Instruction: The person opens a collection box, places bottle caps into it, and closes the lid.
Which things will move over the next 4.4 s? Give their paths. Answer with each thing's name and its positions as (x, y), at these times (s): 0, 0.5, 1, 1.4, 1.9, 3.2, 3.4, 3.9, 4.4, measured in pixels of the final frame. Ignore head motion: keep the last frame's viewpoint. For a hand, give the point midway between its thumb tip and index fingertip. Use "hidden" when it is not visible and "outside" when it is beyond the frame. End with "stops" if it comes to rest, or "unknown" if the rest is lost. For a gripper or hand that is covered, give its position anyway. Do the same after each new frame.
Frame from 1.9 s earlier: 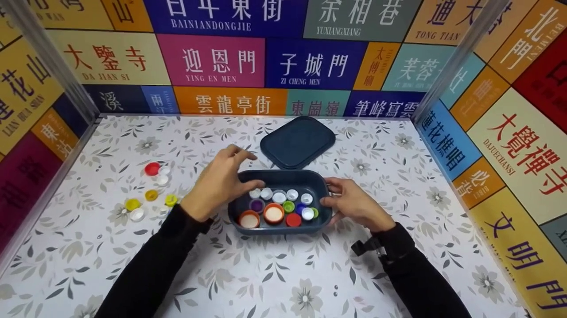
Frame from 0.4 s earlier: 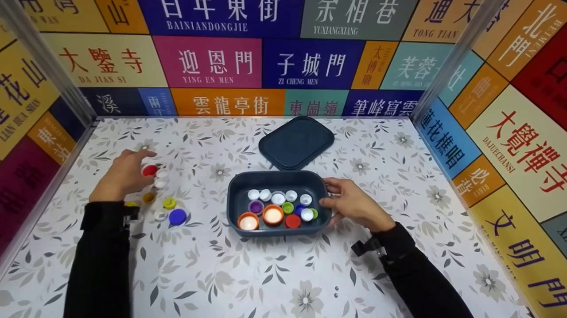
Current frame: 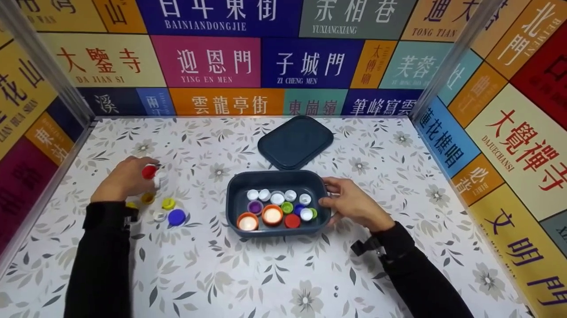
red bottle cap: (149, 172) (149, 172) (147, 168) (165, 162) (214, 172) (253, 202) stops
left hand: (162, 171) (159, 170) (160, 167) (179, 160) (226, 171) (264, 195) (265, 192) (255, 169) (215, 155)

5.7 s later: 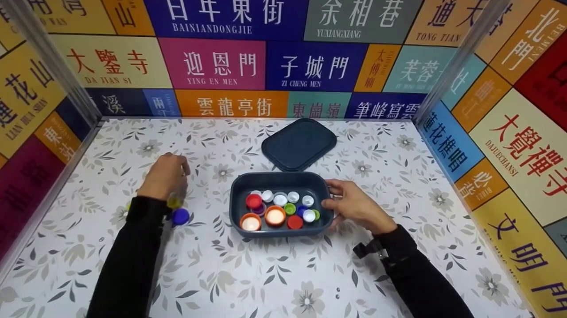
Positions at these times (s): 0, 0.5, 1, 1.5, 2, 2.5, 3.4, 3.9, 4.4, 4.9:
white bottle cap: hidden (204, 166) (238, 182) (257, 203) (260, 208) stops
left hand: (192, 177) (215, 166) (249, 182) (266, 203) (272, 208) (269, 195) (223, 162) (198, 164) (188, 174) (186, 177)

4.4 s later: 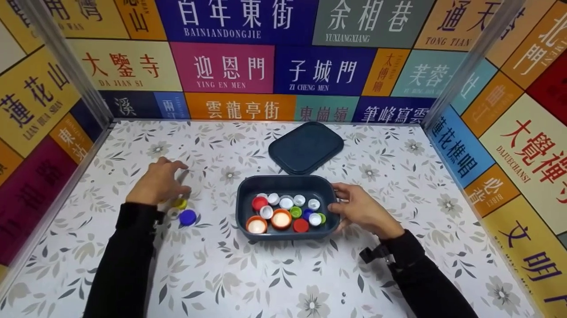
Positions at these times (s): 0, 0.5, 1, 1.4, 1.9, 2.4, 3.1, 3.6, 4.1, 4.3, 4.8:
white bottle cap: hidden hidden hidden (181, 177) (208, 173) (243, 189) (255, 209) (252, 210) stops
left hand: (196, 175) (194, 179) (189, 183) (194, 175) (220, 170) (254, 190) (265, 205) (268, 204) (257, 188) (243, 179) (198, 178)

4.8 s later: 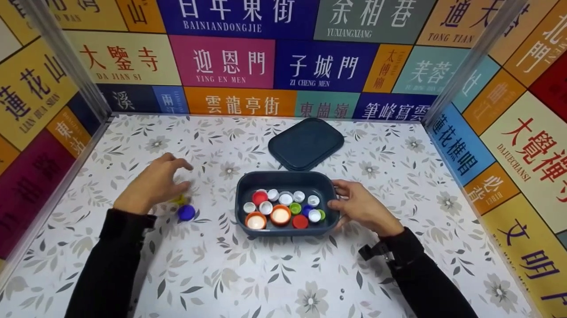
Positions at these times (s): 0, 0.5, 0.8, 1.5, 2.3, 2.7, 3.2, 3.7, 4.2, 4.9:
amber bottle cap: (161, 193) (161, 193) (161, 193) (169, 183) (236, 190) (254, 205) (256, 216) stops
left hand: (197, 173) (177, 189) (177, 191) (182, 183) (247, 190) (265, 204) (269, 211) (268, 207) (261, 195) (224, 183)

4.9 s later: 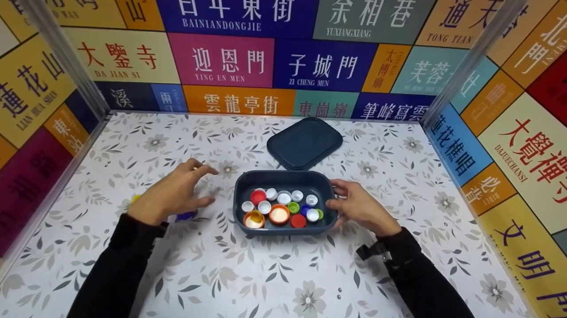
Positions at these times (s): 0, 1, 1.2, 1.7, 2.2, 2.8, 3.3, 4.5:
yellow bottle cap: hidden (179, 194) (181, 192) (188, 187) (249, 194) (296, 213) hidden (293, 211)
left hand: (222, 182) (193, 191) (192, 193) (204, 186) (262, 194) (303, 209) (304, 208) (271, 183)

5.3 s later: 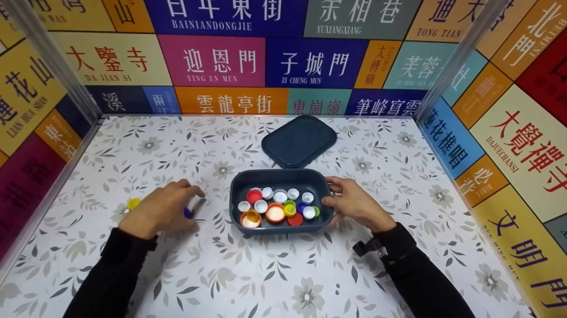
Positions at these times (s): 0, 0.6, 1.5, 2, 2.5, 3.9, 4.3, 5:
blue bottle cap: (187, 213) (185, 210) (208, 187) (250, 193) (279, 203) stops
left hand: (207, 209) (196, 211) (220, 189) (262, 195) (287, 200) (274, 194) (228, 169) (157, 186)

